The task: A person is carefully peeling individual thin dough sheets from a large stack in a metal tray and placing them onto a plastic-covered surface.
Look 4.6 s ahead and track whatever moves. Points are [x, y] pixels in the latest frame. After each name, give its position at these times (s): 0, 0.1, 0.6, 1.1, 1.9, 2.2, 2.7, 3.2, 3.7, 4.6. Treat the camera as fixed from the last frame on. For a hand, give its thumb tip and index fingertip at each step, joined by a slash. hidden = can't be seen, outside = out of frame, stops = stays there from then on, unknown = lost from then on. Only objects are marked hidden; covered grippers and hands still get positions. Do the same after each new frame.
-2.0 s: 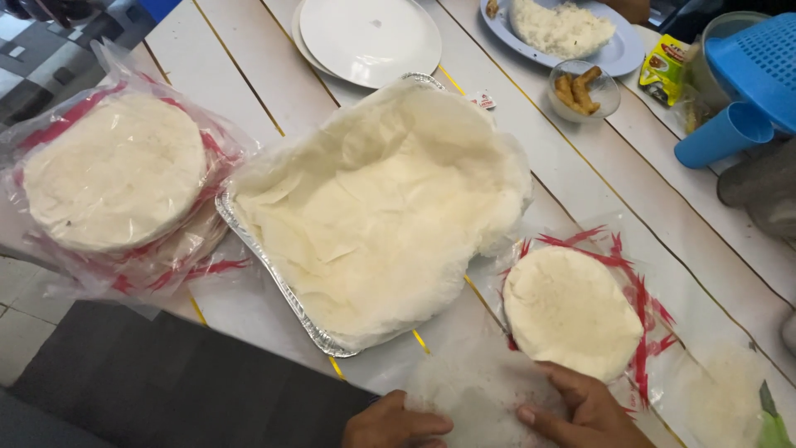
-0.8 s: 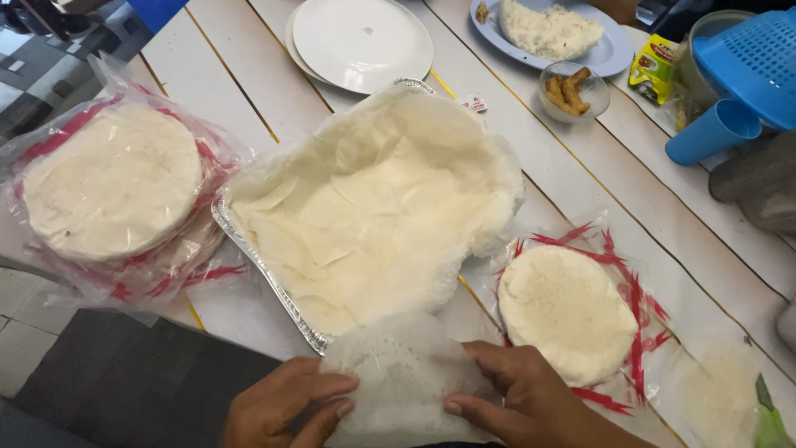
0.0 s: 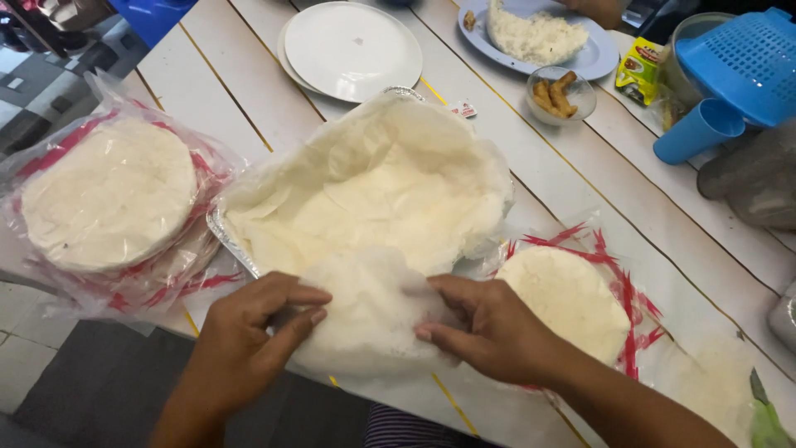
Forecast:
thin translucent dough sheet: [371, 311] [370, 294] [390, 183] [392, 194] [390, 196] [393, 196] [396, 193] [373, 205] [396, 199] hidden
left hand: [321, 312]/[328, 302] [325, 291]/[333, 284] [346, 192]/[354, 168] [343, 208]/[354, 177] [352, 233]/[359, 214] [353, 233]/[359, 215] [354, 234]/[357, 219] [323, 220]/[331, 200] [305, 279]/[308, 247] [532, 382]/[537, 356]
right hand: [419, 328]/[405, 289] [419, 304]/[408, 266] [437, 179]/[432, 140] [437, 185]/[431, 143] [423, 187]/[418, 155] [436, 198]/[423, 163] [453, 183]/[438, 158] [403, 210]/[401, 189] [453, 195]/[447, 167] [616, 380]/[636, 326]

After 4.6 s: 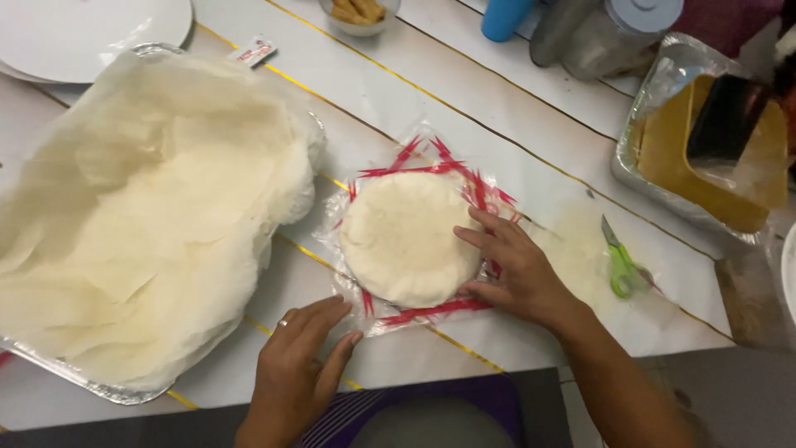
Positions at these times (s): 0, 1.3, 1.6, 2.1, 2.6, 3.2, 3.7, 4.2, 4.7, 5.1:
left hand: [353, 336]/[349, 308] [396, 326]/[397, 308] [393, 326]/[395, 305] [399, 324]/[396, 299] [400, 322]/[398, 293] [397, 318]/[387, 288] [381, 314]/[361, 274] [362, 304]/[344, 264] [354, 299]/[342, 261] [352, 297]/[342, 262]
right hand: [462, 289]/[459, 232] [430, 295]/[429, 282] [430, 293]/[432, 286] [428, 306]/[436, 282] [472, 295]/[480, 254] [464, 290]/[472, 265] [451, 298]/[459, 275] [441, 303]/[449, 279] [397, 294]/[408, 267] [381, 289]/[390, 264]

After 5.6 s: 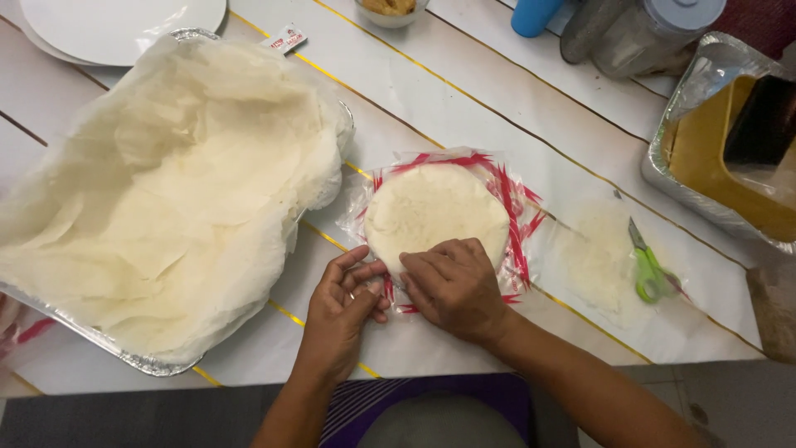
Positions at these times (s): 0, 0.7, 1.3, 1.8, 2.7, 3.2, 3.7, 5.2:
left hand: [376, 285]/[367, 250] [398, 261]/[397, 241] [399, 260]/[403, 254] [425, 268]/[413, 245] [436, 250]/[436, 250] [444, 261]/[440, 249] [438, 256]/[438, 256] [441, 255]/[442, 254]
right hand: [405, 272]/[403, 259] [414, 255]/[410, 249] [465, 272]/[462, 255] [464, 256]/[459, 256] [492, 269]/[503, 236] [497, 246]/[495, 245] [493, 239]/[492, 237] [497, 233]/[498, 232]

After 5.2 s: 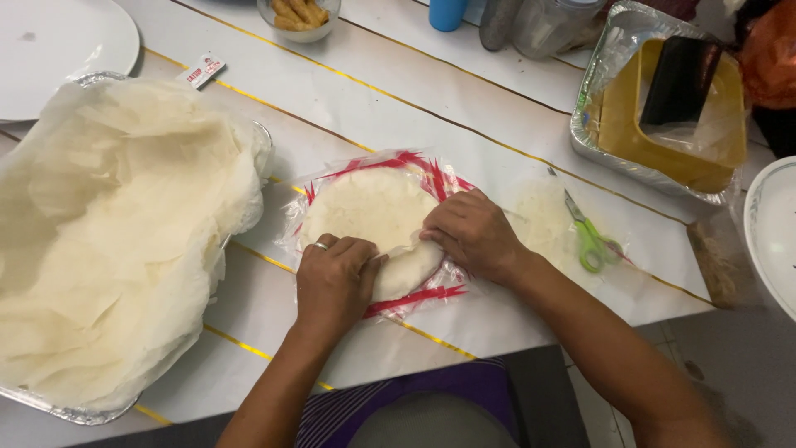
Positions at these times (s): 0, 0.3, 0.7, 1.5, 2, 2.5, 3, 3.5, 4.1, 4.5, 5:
thin translucent dough sheet: [378, 224] [379, 224] [377, 223] [359, 236] [358, 235] [358, 234] [362, 233] [360, 233] [367, 231] [375, 232] [370, 226]
left hand: [374, 260]/[374, 259] [375, 258]/[373, 259] [374, 255]/[373, 258] [313, 286]/[296, 261] [370, 317]/[368, 304] [345, 288]/[334, 268] [340, 264]/[340, 265] [331, 250]/[332, 250] [355, 250]/[352, 235] [354, 239]/[352, 238] [349, 224]/[348, 224]
right hand: [422, 230]/[425, 229] [419, 226]/[425, 226] [418, 223]/[422, 221] [385, 248]/[391, 243] [380, 249]/[379, 250] [372, 251]/[375, 249] [376, 240]/[379, 244] [377, 232]/[380, 235] [380, 238]/[378, 233] [393, 237]/[391, 230] [390, 221]/[389, 221]

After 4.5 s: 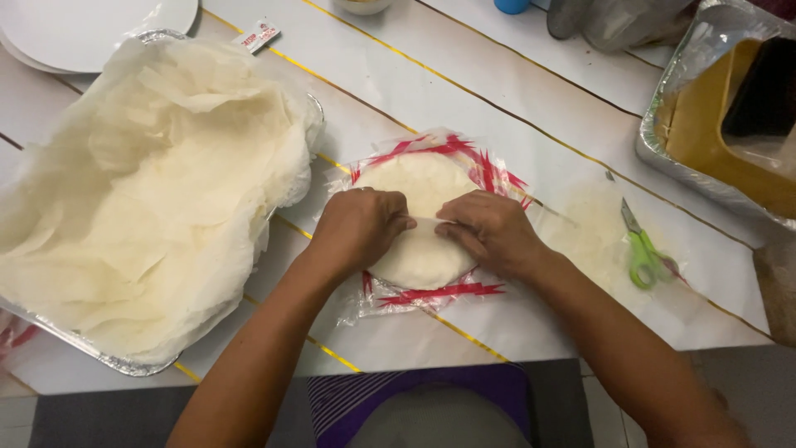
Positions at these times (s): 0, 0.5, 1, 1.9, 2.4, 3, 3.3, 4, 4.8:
thin translucent dough sheet: [423, 220] [420, 214] [420, 204] [442, 207] [434, 204] [427, 194] [425, 188] [411, 195] [404, 186]
left hand: [400, 225]/[397, 223] [398, 209]/[396, 208] [399, 193]/[395, 197] [416, 211]/[413, 205] [401, 205]/[406, 199] [401, 187]/[401, 187] [401, 180]/[400, 181] [382, 200]/[380, 194] [376, 176]/[373, 179]
right hand: [442, 227]/[440, 220] [441, 211]/[439, 210] [441, 195]/[437, 198] [461, 225]/[459, 198] [460, 203]/[454, 197] [455, 183]/[447, 180] [454, 176]/[445, 174] [435, 193]/[430, 181] [434, 172]/[420, 166]

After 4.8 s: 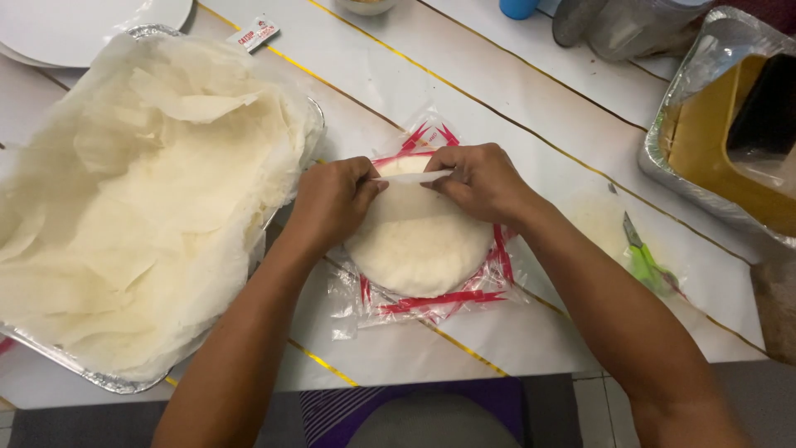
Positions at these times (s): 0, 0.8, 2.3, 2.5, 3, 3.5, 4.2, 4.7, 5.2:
thin translucent dough sheet: [407, 197] [435, 198] [412, 174] [412, 173] [426, 194] [431, 222] [419, 207] stops
round stack of dough sheets: [418, 236] [418, 236] [421, 231] [422, 229] [413, 248] [408, 261] stops
clear plastic wrapper with red print: [430, 301] [430, 301] [439, 297] [440, 294] [415, 317] [398, 334] stops
left hand: [379, 186]/[374, 188] [406, 196]/[413, 183] [376, 152]/[376, 174] [381, 156]/[377, 171] [393, 179]/[394, 184] [407, 207]/[410, 204] [393, 189]/[394, 195] [380, 174]/[380, 185] [404, 180]/[395, 176]
right hand: [438, 184]/[424, 177] [469, 198]/[462, 189] [444, 153]/[439, 151] [440, 153]/[439, 149] [460, 205]/[459, 176] [458, 234]/[452, 221] [453, 205]/[451, 205] [447, 185]/[449, 189] [431, 199]/[430, 195]

